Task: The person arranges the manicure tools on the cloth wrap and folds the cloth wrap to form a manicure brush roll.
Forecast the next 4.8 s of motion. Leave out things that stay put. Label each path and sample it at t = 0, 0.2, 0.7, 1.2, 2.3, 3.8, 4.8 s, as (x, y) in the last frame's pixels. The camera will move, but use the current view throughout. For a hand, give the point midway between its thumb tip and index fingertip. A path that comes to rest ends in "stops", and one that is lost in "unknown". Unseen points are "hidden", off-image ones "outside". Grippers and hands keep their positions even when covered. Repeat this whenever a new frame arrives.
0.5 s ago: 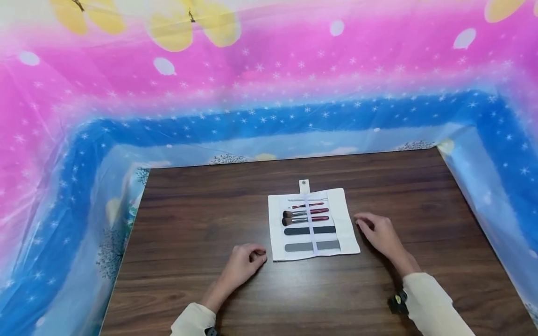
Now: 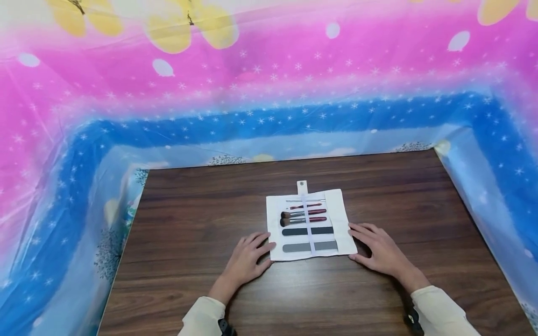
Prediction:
white cloth wrap with manicure tools: (310, 226) (310, 226) (308, 219) (307, 219) (308, 219) (309, 210) (305, 211)
left hand: (270, 248) (270, 248) (267, 234) (267, 228) (271, 233) (292, 208) (294, 211)
right hand: (340, 239) (340, 239) (342, 228) (339, 222) (334, 223) (325, 196) (298, 193)

